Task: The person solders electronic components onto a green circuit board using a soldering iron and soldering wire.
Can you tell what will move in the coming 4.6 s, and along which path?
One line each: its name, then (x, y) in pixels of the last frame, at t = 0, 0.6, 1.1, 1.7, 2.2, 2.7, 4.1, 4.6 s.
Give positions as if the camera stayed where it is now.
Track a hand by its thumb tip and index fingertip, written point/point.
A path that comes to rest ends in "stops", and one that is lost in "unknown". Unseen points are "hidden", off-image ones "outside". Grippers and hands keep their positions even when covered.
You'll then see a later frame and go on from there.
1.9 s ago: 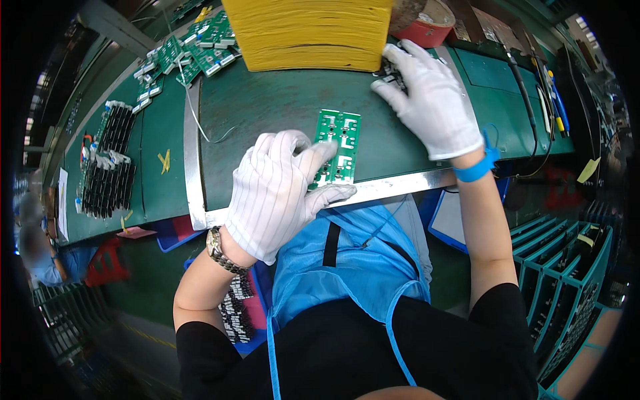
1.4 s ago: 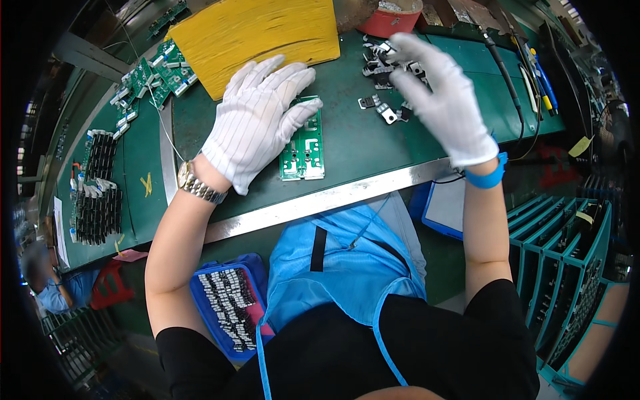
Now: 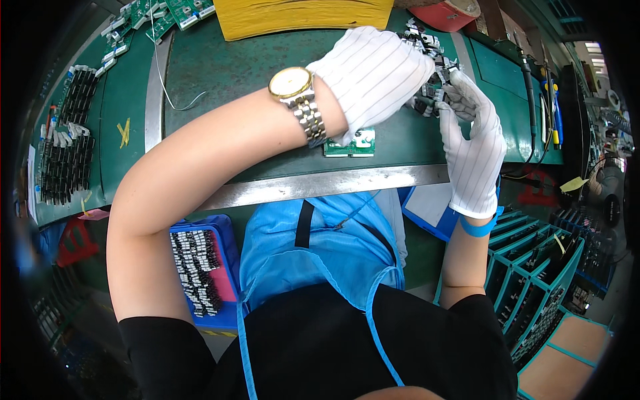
black three-legged transistor: (443, 98) (376, 73) (375, 75) (387, 74) stops
black three-legged transistor: hidden (314, 72) (323, 73) (311, 85) (328, 74) (318, 72) hidden (326, 65)
left hand: (408, 89)/(407, 67) (309, 54)/(315, 42) (313, 83)/(314, 65) (293, 91)/(305, 79) (313, 81)/(317, 67) (311, 78)/(324, 60) (422, 100)/(414, 90) (417, 103)/(411, 94)
right hand: (442, 106)/(458, 76) (393, 85)/(389, 61) (394, 91)/(384, 73) (411, 79)/(402, 62) (412, 78)/(404, 61) (482, 63)/(488, 42) (449, 124)/(454, 106) (441, 125)/(448, 103)

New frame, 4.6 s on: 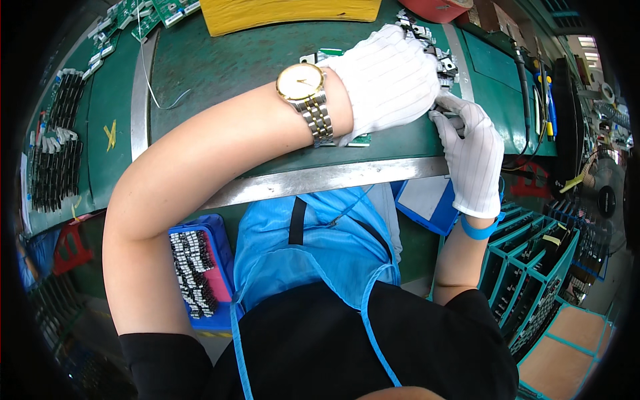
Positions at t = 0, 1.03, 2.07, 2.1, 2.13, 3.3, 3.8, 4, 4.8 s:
black three-legged transistor: (435, 108) (377, 85) stops
black three-legged transistor: hidden hidden (424, 80) (424, 79) (424, 79) (428, 104) (378, 106) stops
black three-legged transistor: hidden hidden hidden hidden hidden (385, 34) (331, 107) (321, 112) (324, 108)
left hand: (409, 97)/(402, 87) (317, 65)/(312, 53) (343, 51)/(350, 25) (354, 60)/(371, 29) (364, 58)/(383, 29) (369, 44)/(371, 17) (291, 111)/(319, 107) (307, 129)/(326, 102) (303, 115)/(322, 96)
right hand: (434, 118)/(441, 96) (392, 103)/(388, 86) (428, 92)/(440, 81) (419, 91)/(432, 83) (421, 92)/(433, 84) (432, 110)/(437, 97) (393, 122)/(388, 108) (394, 123)/(389, 109) (398, 120)/(392, 106)

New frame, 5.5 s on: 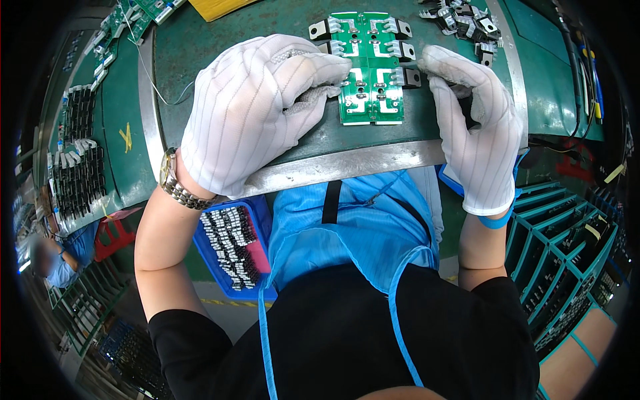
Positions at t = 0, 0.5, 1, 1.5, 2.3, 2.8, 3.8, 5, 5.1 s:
black three-legged transistor: hidden hidden hidden (490, 54) (493, 83) (400, 104) (402, 106) (421, 112) (421, 112)
black three-legged transistor: hidden hidden hidden hidden (353, 81) (299, 116) (338, 112) (334, 116) (334, 116)
left hand: (312, 90)/(338, 69) (310, 89)/(336, 68) (304, 96)/(339, 69) (412, 19)/outside (296, 70)/(334, 58) (277, 116)/(302, 96) (315, 112)/(340, 93) (245, 46)/outside unknown
right hand: (439, 82)/(435, 61) (439, 84)/(434, 61) (474, 70)/(491, 48) (470, 58)/(485, 49) (472, 86)/(485, 59) (425, 114)/(412, 90) (419, 115)/(411, 92) (439, 118)/(440, 101) (442, 113)/(443, 96)

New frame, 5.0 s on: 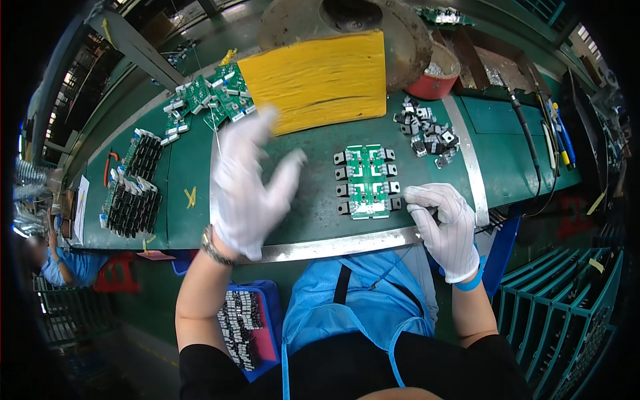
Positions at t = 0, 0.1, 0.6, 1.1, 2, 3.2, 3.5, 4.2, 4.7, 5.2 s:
green circuit board: (367, 181) (367, 181) (367, 181) hidden hidden (336, 167) stops
yellow rectangular pad: (315, 80) (315, 80) (269, 91) (349, 195) (371, 187) (326, 183) (324, 174) stops
black three-legged transistor: (387, 154) (387, 154) (387, 154) hidden hidden (364, 135) (363, 132) (359, 137) stops
black three-legged transistor: (341, 158) (341, 158) (341, 158) hidden hidden (373, 185) (370, 181) stops
black three-legged transistor: (389, 170) (389, 170) (389, 170) hidden hidden (347, 140) stops
black three-legged transistor: (342, 173) (342, 173) (342, 173) hidden hidden (351, 187) stops
black three-legged transistor: (391, 187) (391, 187) (391, 187) hidden hidden (327, 143) stops
black three-legged transistor: (393, 204) (393, 204) (393, 204) hidden hidden (309, 145) stops
black three-legged transistor: (345, 208) (345, 208) (345, 208) hidden hidden (309, 189) stops
left hand: (294, 160)/(274, 113) (263, 111)/(214, 76) (200, 124)/(186, 106) (370, 262)/(375, 249) (385, 251)/(387, 202) (295, 222)/(319, 208) (317, 227)/(325, 206) (317, 198)/(327, 126) (324, 199)/(326, 120) unknown
right hand: (412, 208)/(409, 196) (414, 204)/(412, 192) (418, 197)/(416, 185) (413, 114)/(407, 93) (359, 167)/(371, 124) (382, 170)/(365, 167) (391, 167)/(368, 163) (368, 193)/(362, 129) (364, 199)/(360, 126) (360, 191)/(349, 127)

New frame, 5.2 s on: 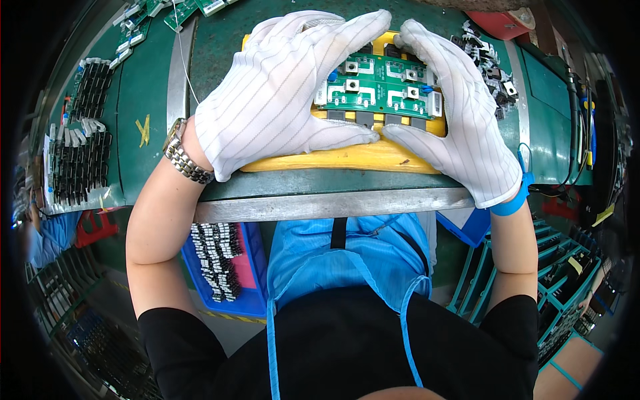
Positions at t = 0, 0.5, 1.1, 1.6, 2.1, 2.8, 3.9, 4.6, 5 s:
soldering iron: (574, 107) (574, 107) (574, 107) (568, 106) (584, 106) (546, 170) (517, 140) (513, 190) (492, 186)
thin solder wire: (187, 75) (187, 75) (187, 75) (181, 49) (132, 69) (391, 203) hidden hidden (376, 88)
right hand: (393, 127)/(404, 37) (383, 129)/(399, 36) (478, 80)/(502, 23) (581, 134)/(571, 110) (594, 110)/(585, 92) (529, 193)/(547, 165) (544, 197)/(526, 115) (542, 219)/(545, 181) (500, 203)/(512, 171)

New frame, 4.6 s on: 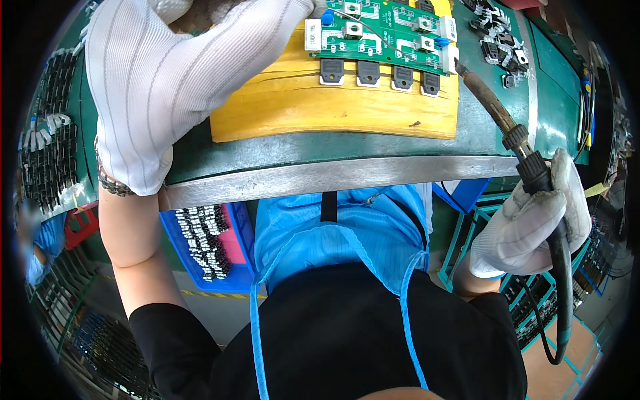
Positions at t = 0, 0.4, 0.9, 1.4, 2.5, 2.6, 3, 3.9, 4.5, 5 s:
soldering iron: (530, 165) (514, 159) (508, 158) (506, 157) (511, 157) (510, 156) (510, 157) (508, 156) (508, 155) (526, 164)
thin solder wire: hidden (377, 35) (379, 36) (379, 37) (393, 39) (393, 38) (394, 39) (390, 40) (398, 48) (380, 29)
right hand: (561, 201)/(561, 160) (524, 180)/(535, 145) (515, 177)/(532, 142) (517, 173)/(524, 134) (519, 173)/(529, 145) (519, 171)/(528, 143) (520, 174)/(527, 141) (519, 172)/(519, 138) (522, 170)/(519, 137) (549, 188)/(547, 146)

